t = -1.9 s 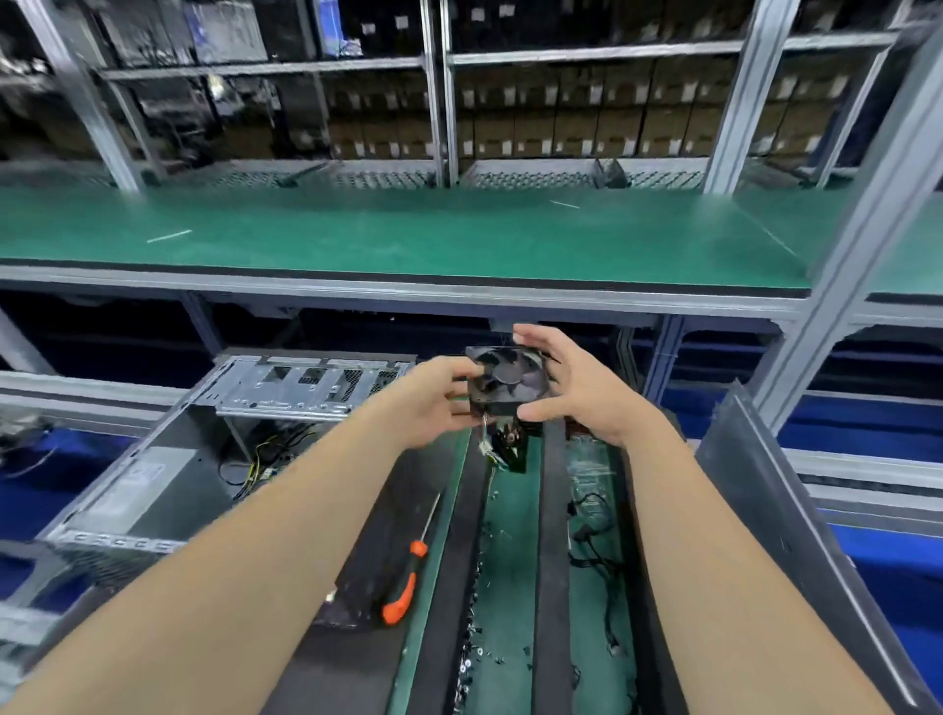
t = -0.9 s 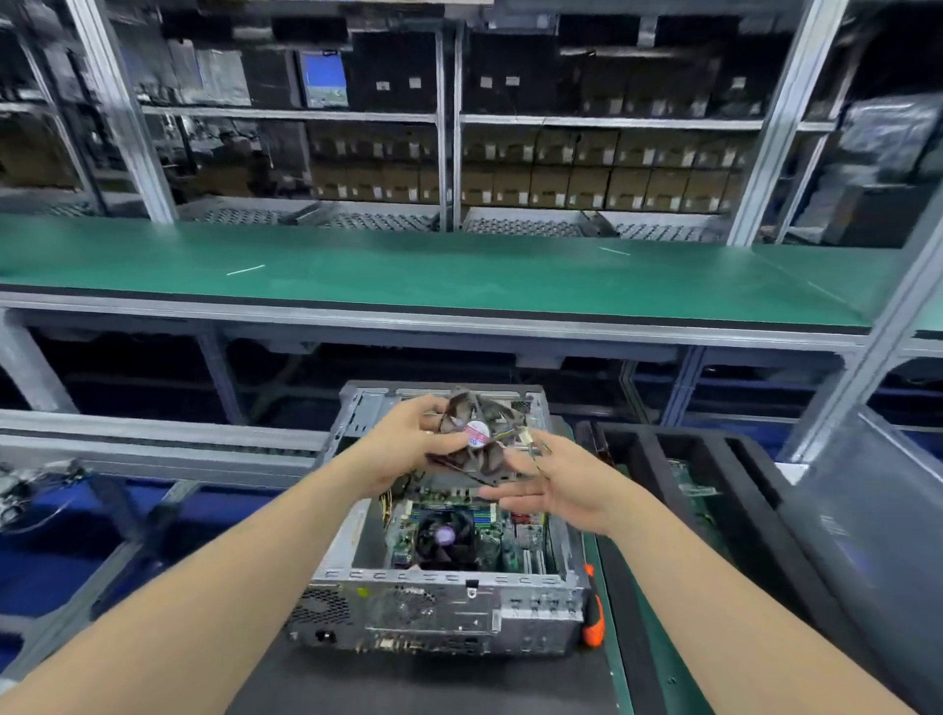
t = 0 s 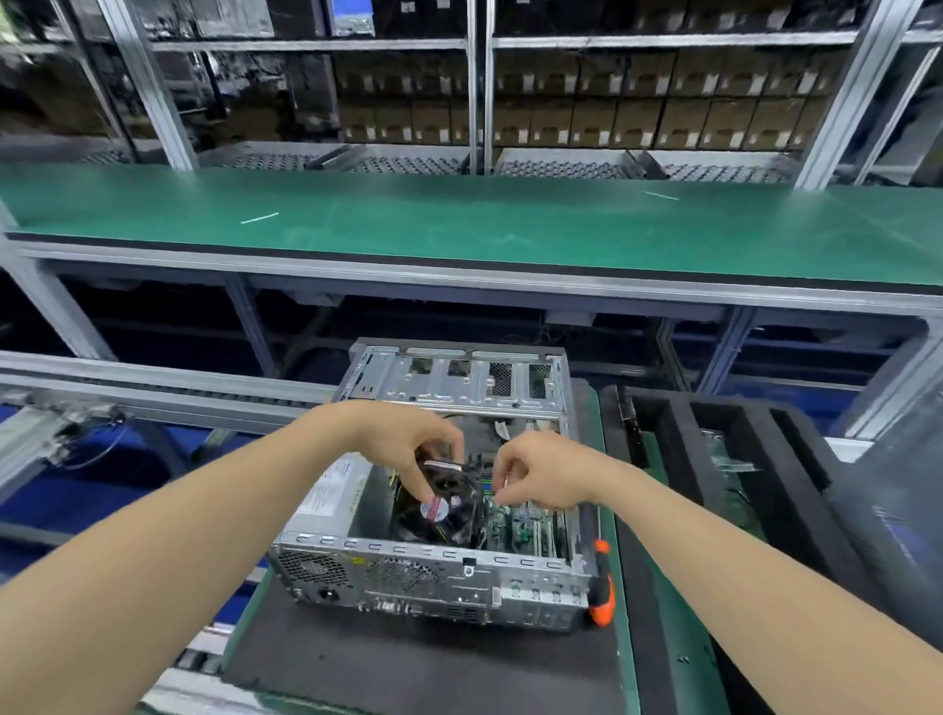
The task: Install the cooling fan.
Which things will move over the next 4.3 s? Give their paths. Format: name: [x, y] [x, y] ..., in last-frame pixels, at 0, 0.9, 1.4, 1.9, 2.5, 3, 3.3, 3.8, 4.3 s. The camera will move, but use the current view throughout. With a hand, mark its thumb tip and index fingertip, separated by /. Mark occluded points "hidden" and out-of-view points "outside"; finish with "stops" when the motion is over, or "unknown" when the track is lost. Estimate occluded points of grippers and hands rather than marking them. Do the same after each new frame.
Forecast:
black cooling fan with cable: [439, 504] [424, 524] [418, 475] [431, 492] [433, 494] [424, 494] [422, 493] [434, 431] [429, 429]
left hand: [436, 501]/[457, 467] [428, 530]/[430, 524] [448, 454]/[443, 450] [462, 473]/[451, 468] [459, 467]/[449, 467] [451, 470]/[446, 468] [452, 472]/[443, 470] [443, 410]/[436, 410] [439, 405]/[430, 406]
right hand: [498, 492]/[502, 492] [506, 536]/[494, 523] [506, 533]/[508, 520] [510, 537]/[504, 534] [503, 559]/[495, 553] [501, 553]/[498, 547] [501, 546]/[501, 538] [523, 506]/[496, 497] [511, 493]/[485, 500]

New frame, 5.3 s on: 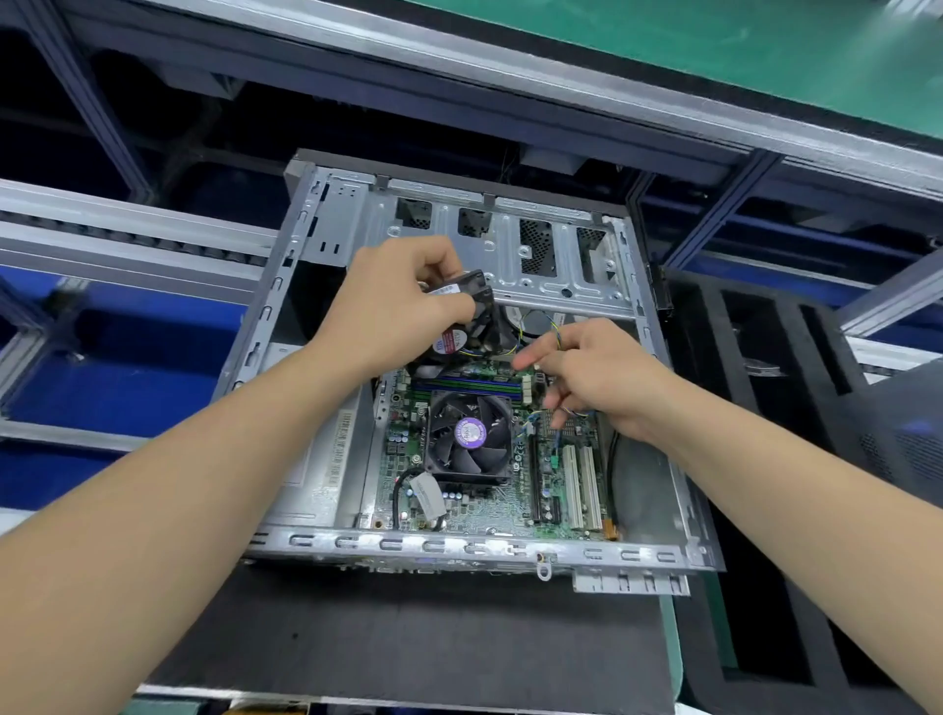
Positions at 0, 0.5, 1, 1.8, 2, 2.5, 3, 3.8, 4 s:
black cooling fan with cable: [454, 330] [458, 342] [462, 338] [486, 395] [482, 399] [472, 400] [475, 398] [480, 411] [477, 416]
left hand: [470, 307]/[460, 298] [474, 314]/[463, 305] [474, 312]/[467, 302] [498, 383]/[515, 375] [501, 377]/[512, 371] [498, 366]/[504, 360] [498, 349]/[501, 349] [513, 370]/[518, 360] [520, 381]/[528, 373]
right hand: [551, 363]/[521, 374] [553, 355]/[520, 365] [538, 362]/[524, 362] [547, 484]/[526, 492] [550, 487]/[536, 501] [557, 488]/[539, 495] [569, 461]/[546, 459] [534, 496]/[519, 506] [528, 496]/[515, 502]

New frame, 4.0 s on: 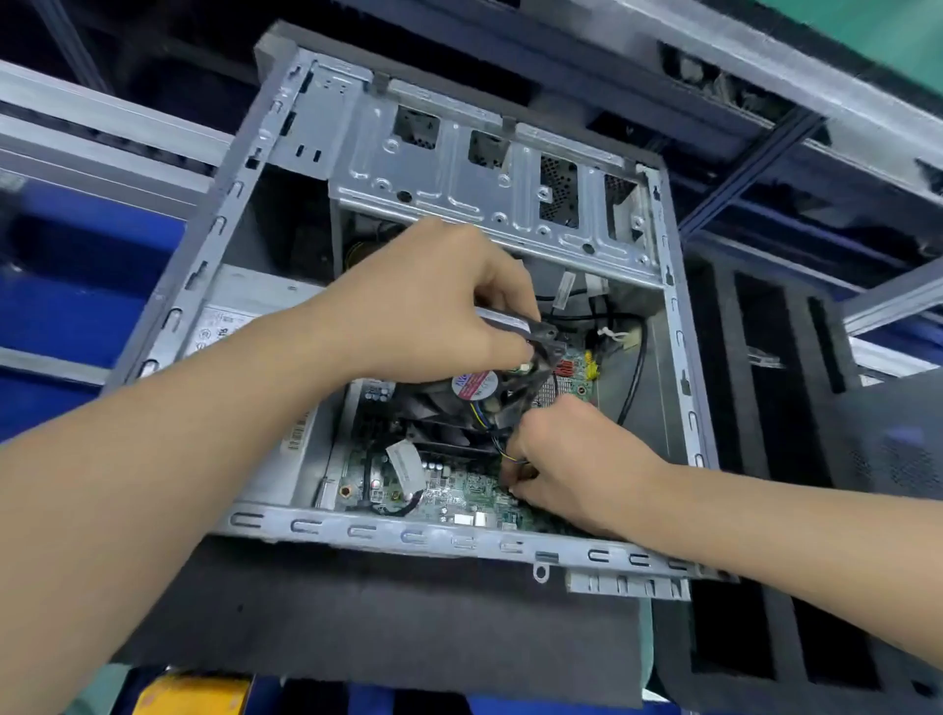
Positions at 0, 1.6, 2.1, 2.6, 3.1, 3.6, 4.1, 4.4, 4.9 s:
black cooling fan with cable: [474, 382] [459, 393] stops
left hand: [531, 345]/[540, 337] [514, 355]/[527, 349] [513, 352]/[528, 347] [514, 354]/[529, 345] [514, 357]/[530, 347] [517, 358]/[529, 346] [520, 356]/[528, 345] [520, 352]/[526, 345] [517, 348]/[520, 341]
right hand: [516, 472]/[501, 477] [520, 490]/[519, 487] [514, 490]/[510, 487] [507, 492]/[503, 484] [505, 490]/[503, 483] [503, 489]/[490, 485] [512, 480]/[513, 476] [520, 476]/[521, 477] [519, 480]/[513, 484]

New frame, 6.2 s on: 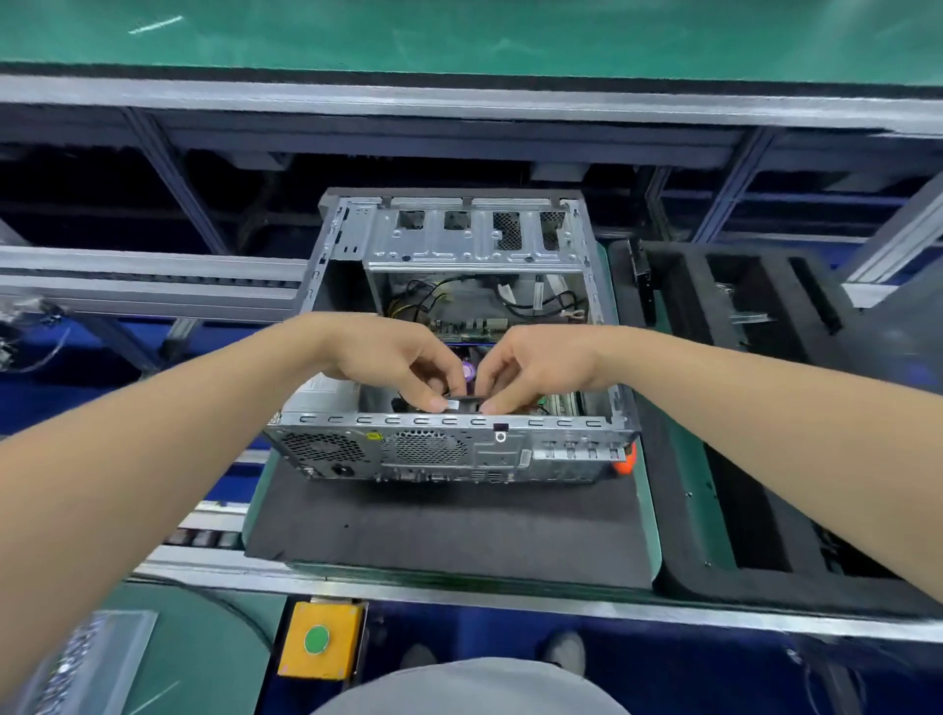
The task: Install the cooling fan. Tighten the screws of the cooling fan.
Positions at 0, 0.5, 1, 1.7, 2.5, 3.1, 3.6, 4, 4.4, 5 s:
orange and black screwdriver: [626, 457] [626, 457] [626, 457] [626, 457] [679, 366] [781, 407] [775, 425] [776, 427] [803, 365] [688, 305]
left hand: [446, 412]/[452, 407] [436, 404]/[450, 421] [458, 396]/[440, 411] [631, 330]/[642, 340] [649, 334]/[665, 327] [685, 440]/[697, 446] [689, 463]/[702, 455] [700, 466]/[700, 465] [765, 305]/[779, 305] [594, 176]/[598, 183]
right hand: [484, 414]/[485, 409] [494, 424]/[481, 419] [496, 390]/[476, 393] [689, 369]/[667, 365] [669, 351]/[660, 343] [772, 407]/[755, 388] [772, 424]/[757, 405] [770, 424]/[757, 406] [787, 363]/[773, 341] [670, 308]/[647, 268]

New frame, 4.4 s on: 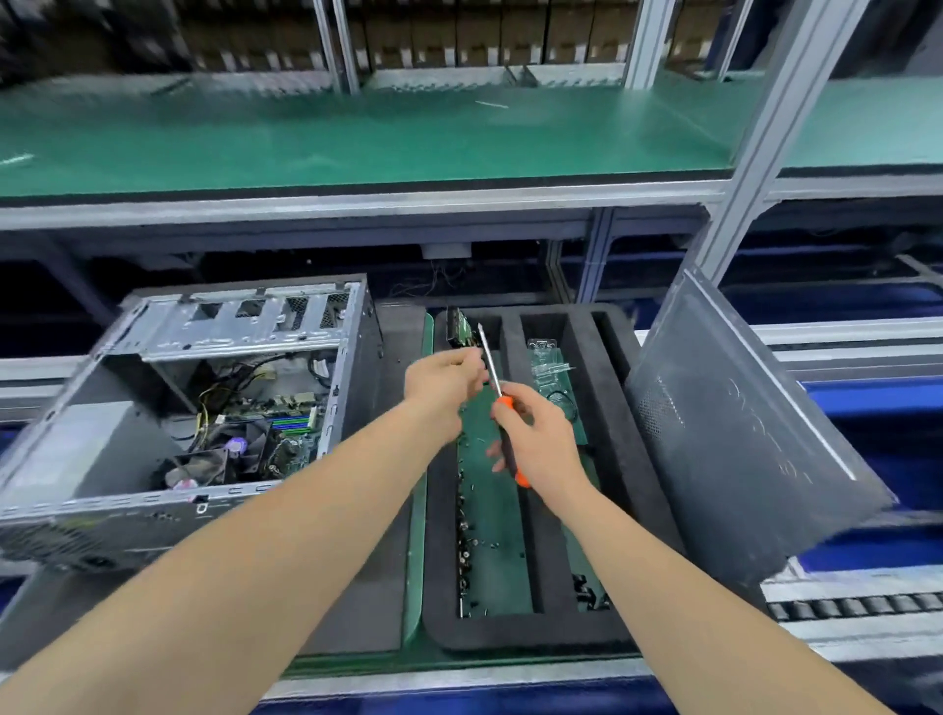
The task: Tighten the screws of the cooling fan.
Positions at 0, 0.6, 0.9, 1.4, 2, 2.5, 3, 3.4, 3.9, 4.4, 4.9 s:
black cooling fan with cable: [189, 473] [189, 473] [189, 473] [189, 473] [189, 473] [184, 474] [180, 476] [178, 467] [153, 478] [138, 491] [140, 496]
orange and black screwdriver: [505, 407] [264, 380] [105, 390] outside [5, 498] [22, 512] [76, 543] [98, 568] [18, 682] outside outside
small screw: hidden [217, 277] [90, 289] [69, 311] [151, 346] [124, 361] [170, 381] [193, 404] [126, 480] [93, 550] [107, 556]
left hand: [479, 358]/[483, 357] [215, 272]/[231, 276] [88, 262]/[109, 283] [72, 290]/[74, 306] [160, 344]/[171, 350] [146, 375]/[170, 369] [180, 471]/[206, 453] [195, 460]/[194, 469] [160, 479]/[186, 498] [151, 486]/[158, 492] [146, 485]/[148, 495]
right hand: [497, 407]/[491, 388] [293, 373]/[278, 341] [182, 375]/[169, 342] [130, 394]/[124, 353] [145, 452]/[157, 436] [142, 464]/[147, 441] [185, 487]/[197, 467] [207, 510]/[219, 485] [142, 600]/[144, 582] [95, 681]/[91, 662] [99, 688]/[96, 663]

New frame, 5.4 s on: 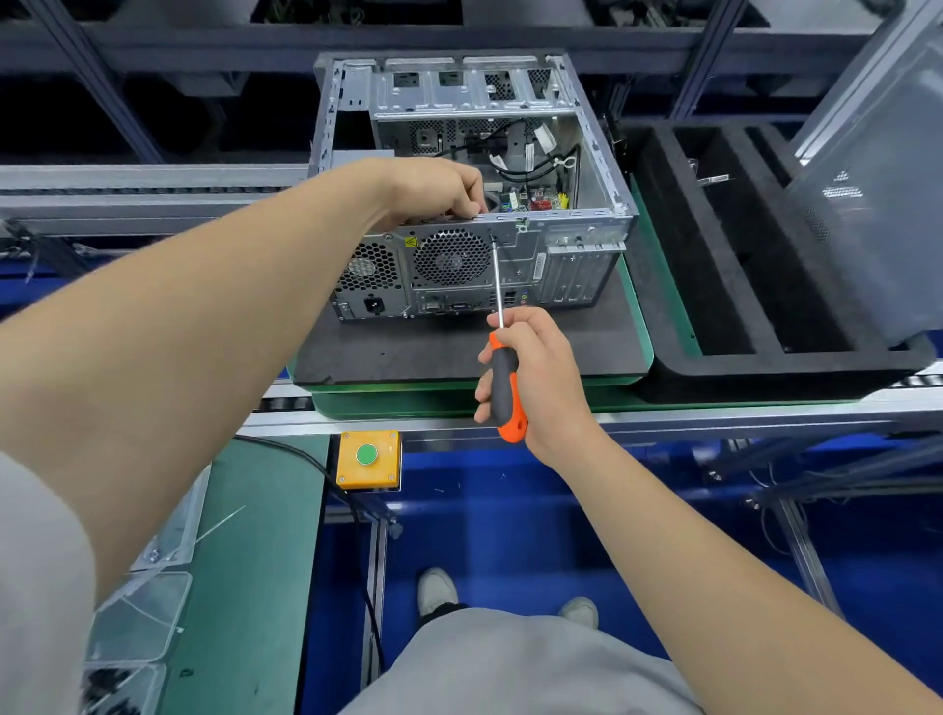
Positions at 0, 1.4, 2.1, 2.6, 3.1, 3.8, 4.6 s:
left hand: [467, 216]/[472, 218] [465, 220]/[473, 219] [466, 215]/[480, 219] [468, 215]/[480, 220] [464, 208]/[478, 208] [466, 215]/[485, 220] [447, 216]/[478, 226]

